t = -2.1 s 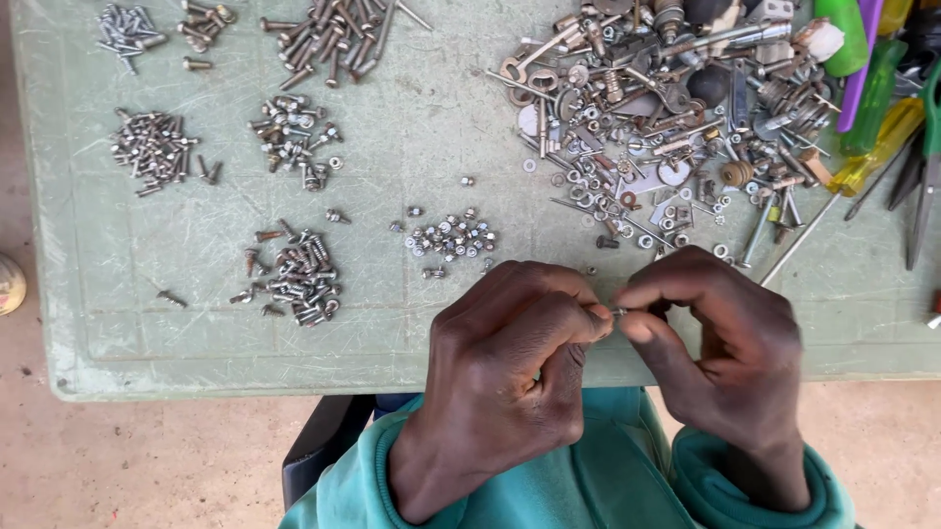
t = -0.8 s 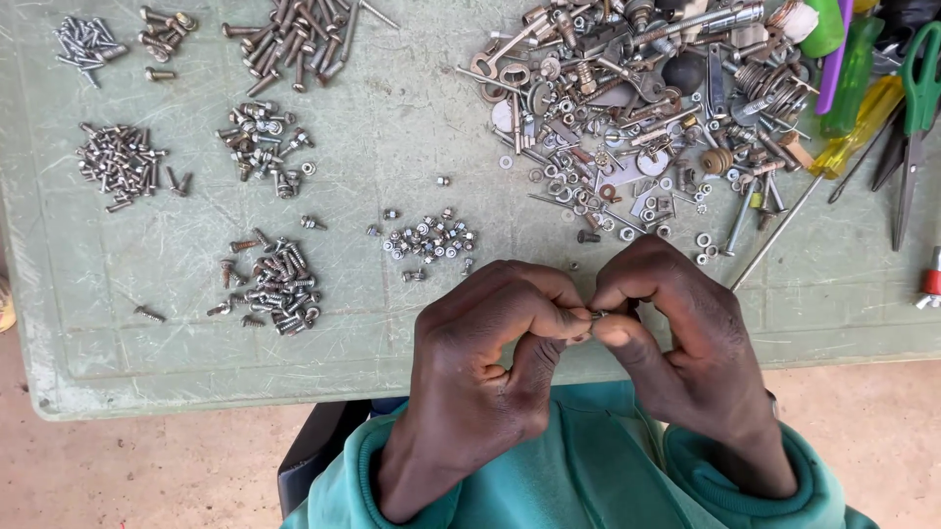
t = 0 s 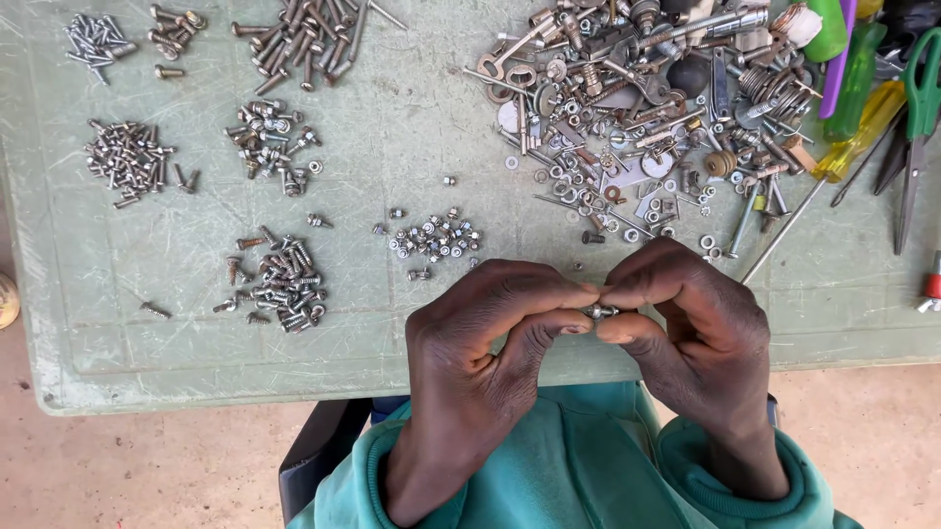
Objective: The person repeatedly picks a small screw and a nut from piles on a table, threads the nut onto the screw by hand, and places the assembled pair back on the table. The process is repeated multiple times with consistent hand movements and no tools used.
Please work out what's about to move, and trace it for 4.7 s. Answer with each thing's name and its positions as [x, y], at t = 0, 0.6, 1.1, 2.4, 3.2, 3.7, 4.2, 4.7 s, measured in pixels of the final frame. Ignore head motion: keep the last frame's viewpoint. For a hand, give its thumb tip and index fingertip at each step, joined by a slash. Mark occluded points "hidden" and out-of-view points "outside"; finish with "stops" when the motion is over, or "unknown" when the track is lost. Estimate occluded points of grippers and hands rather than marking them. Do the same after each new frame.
small silver nut: [606, 312] [608, 318] [599, 318] [602, 321] [596, 319] stops
left hand: [566, 306]/[591, 301] [562, 303]/[592, 315] [556, 306]/[583, 319] [556, 307]/[587, 323] [550, 311]/[590, 322] [552, 305]/[583, 316] stops
right hand: [606, 326]/[610, 298] [622, 331]/[610, 304] [642, 329]/[595, 315] [631, 332]/[601, 308] [613, 324]/[605, 319] [613, 307]/[600, 331] [608, 319]/[592, 325] [608, 330]/[591, 311]

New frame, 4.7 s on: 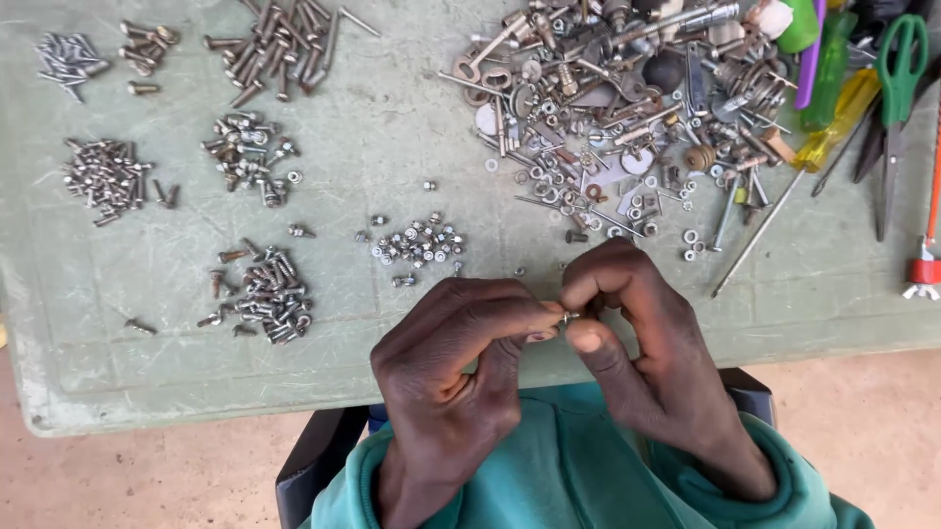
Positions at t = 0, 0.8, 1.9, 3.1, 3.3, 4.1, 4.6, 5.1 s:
small silver screw: hidden hidden hidden hidden hidden [503, 272] [584, 302] [580, 314]
small silver nut: hidden hidden hidden hidden hidden [595, 282] [588, 292] [589, 306]
left hand: [528, 305]/[555, 316] [529, 310]/[553, 317] [396, 280]/[407, 278] [258, 195]/[282, 171] [255, 198]/[285, 173] [488, 284]/[483, 258] [578, 308]/[582, 302] [561, 310]/[571, 322]
right hand: [587, 325]/[572, 307] [576, 302]/[571, 334] [713, 213]/[662, 242] [732, 218]/[737, 205] [705, 200]/[702, 171] [602, 295]/[604, 268] [595, 305]/[592, 276] [596, 320]/[593, 294]

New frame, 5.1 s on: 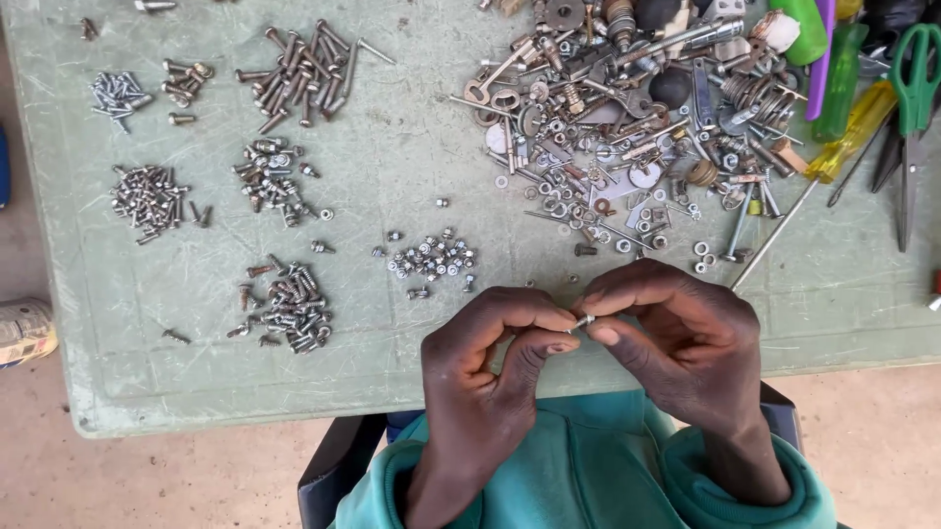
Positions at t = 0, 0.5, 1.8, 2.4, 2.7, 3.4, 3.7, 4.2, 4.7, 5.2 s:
small silver screw: [578, 325] [573, 335] [600, 337] [603, 347] [593, 349] [590, 345] [586, 345] [580, 346] [564, 345] [547, 344]
small silver nut: [590, 317] [585, 331] [605, 336] [608, 346] [598, 348] [595, 343] [591, 343] [587, 346] [575, 341] [565, 336]
left hand: [560, 321]/[569, 332] [546, 333]/[558, 347] [570, 332]/[587, 350] [576, 335]/[587, 354] [563, 335]/[579, 356] [562, 336]/[579, 356] [560, 333]/[574, 353] [552, 329]/[565, 350] [537, 327]/[559, 341] [529, 321]/[548, 335]
right hand: [596, 331]/[594, 305] [592, 342]/[592, 317] [623, 339]/[605, 337] [633, 343]/[605, 346] [617, 349]/[599, 346] [612, 353]/[600, 341] [614, 348]/[602, 339] [603, 350]/[581, 340] [595, 317]/[589, 342] [580, 330]/[580, 328]

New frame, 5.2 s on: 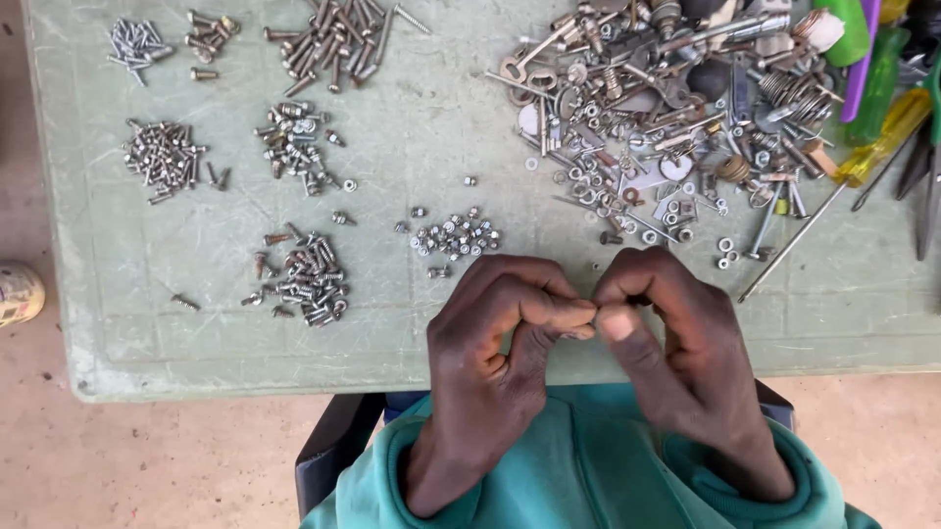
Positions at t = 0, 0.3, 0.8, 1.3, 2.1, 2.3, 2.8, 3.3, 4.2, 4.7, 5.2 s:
small silver screw: [590, 329] [580, 328] [542, 335] [294, 193] hidden hidden hidden hidden hidden hidden hidden
small silver nut: [600, 324] [593, 322] [544, 334] [298, 192] hidden hidden hidden hidden hidden hidden hidden
small silver screw: hidden hidden hidden hidden hidden hidden hidden hidden [558, 304] [602, 318] [622, 322]
small silver nut: hidden hidden hidden hidden hidden hidden hidden hidden [636, 272] [611, 306] [626, 315]
left hand: [572, 305]/[589, 320] [550, 311]/[576, 318] [500, 324]/[527, 330] [281, 205]/[283, 196] [271, 230]/[289, 169] [276, 208]/[292, 175] [287, 207]/[300, 182] [296, 226]/[304, 211] [552, 309]/[545, 292] [576, 302]/[593, 312] [588, 312]/[612, 324]
right hand: [621, 317]/[613, 318] [614, 324]/[601, 337] [605, 359]/[572, 376] [608, 285]/[595, 320] [720, 282]/[677, 315] [843, 225]/[776, 267] [656, 134]/[626, 110] [617, 137]/[602, 132] [643, 290]/[649, 251] [612, 324]/[616, 290] [644, 326]/[626, 314]

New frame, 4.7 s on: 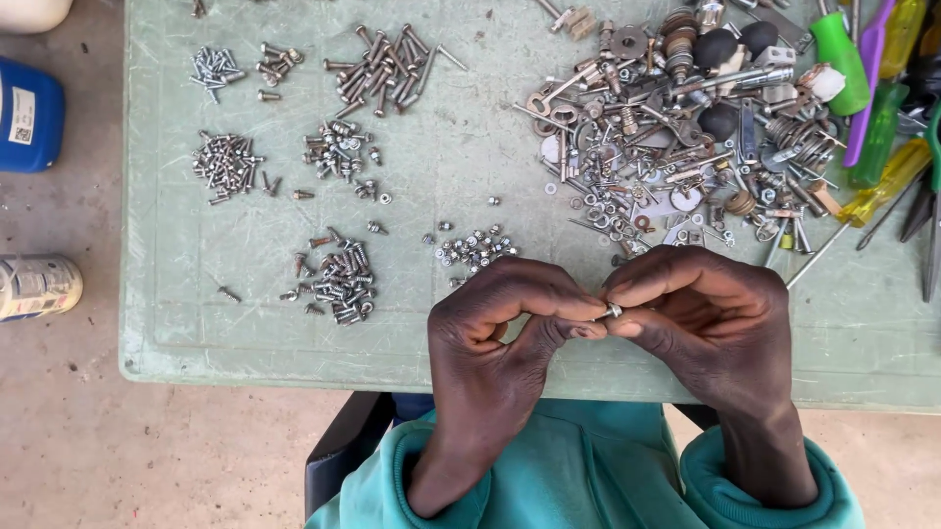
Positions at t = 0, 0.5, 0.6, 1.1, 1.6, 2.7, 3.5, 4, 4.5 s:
small silver screw: [606, 314] [624, 318] [634, 328] [632, 330] [632, 337] [631, 337] [626, 313] [637, 293] [617, 179]
small silver nut: [616, 310] [629, 317] [636, 327] [635, 330] [631, 337] [629, 339] [633, 314] [641, 293] [627, 181]
left hand: [584, 298]/[598, 309] [594, 307]/[615, 320] [597, 310]/[621, 325] [597, 314]/[618, 332] [596, 318]/[619, 337] [604, 310]/[622, 326] [616, 317]/[624, 316] [631, 294]/[621, 294] [605, 181]/[602, 173]
right hand: [617, 327]/[621, 296] [645, 326]/[630, 318] [655, 308]/[638, 347] [661, 337]/[636, 319] [662, 332]/[631, 353] [653, 316]/[638, 350] [649, 316]/[641, 315] [658, 294]/[645, 291] [633, 199]/[641, 182]

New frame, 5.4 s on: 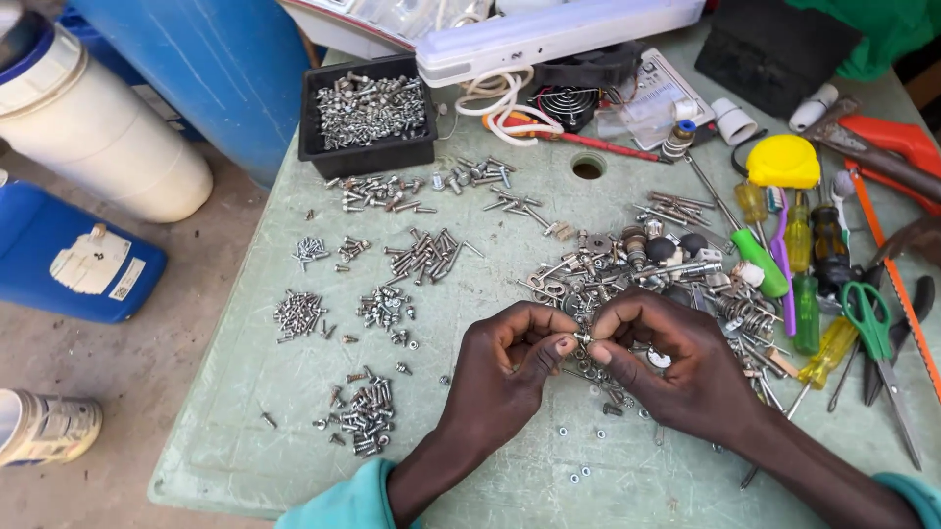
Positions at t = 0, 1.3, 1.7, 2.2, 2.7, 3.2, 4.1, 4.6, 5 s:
small silver screw: [579, 338] [592, 358] [603, 366] [599, 366] [607, 371] hidden hidden hidden hidden
small silver nut: [585, 339] [600, 355] [612, 362] [604, 363] [613, 369] hidden hidden hidden hidden
left hand: [574, 337]/[573, 332] [586, 362]/[586, 358] [590, 368]/[590, 368] [590, 369]/[589, 366] [598, 375]/[594, 371] [593, 374]/[589, 371] [629, 403]/[635, 399] [360, 341]/[373, 331] [327, 356]/[345, 336]
right hand: [595, 348]/[596, 339] [609, 356]/[604, 365] [618, 338]/[613, 375] [611, 354]/[607, 373] [620, 343]/[612, 372] [618, 353]/[611, 369] [668, 321]/[676, 418] [655, 325]/[646, 384] [656, 312]/[662, 365]

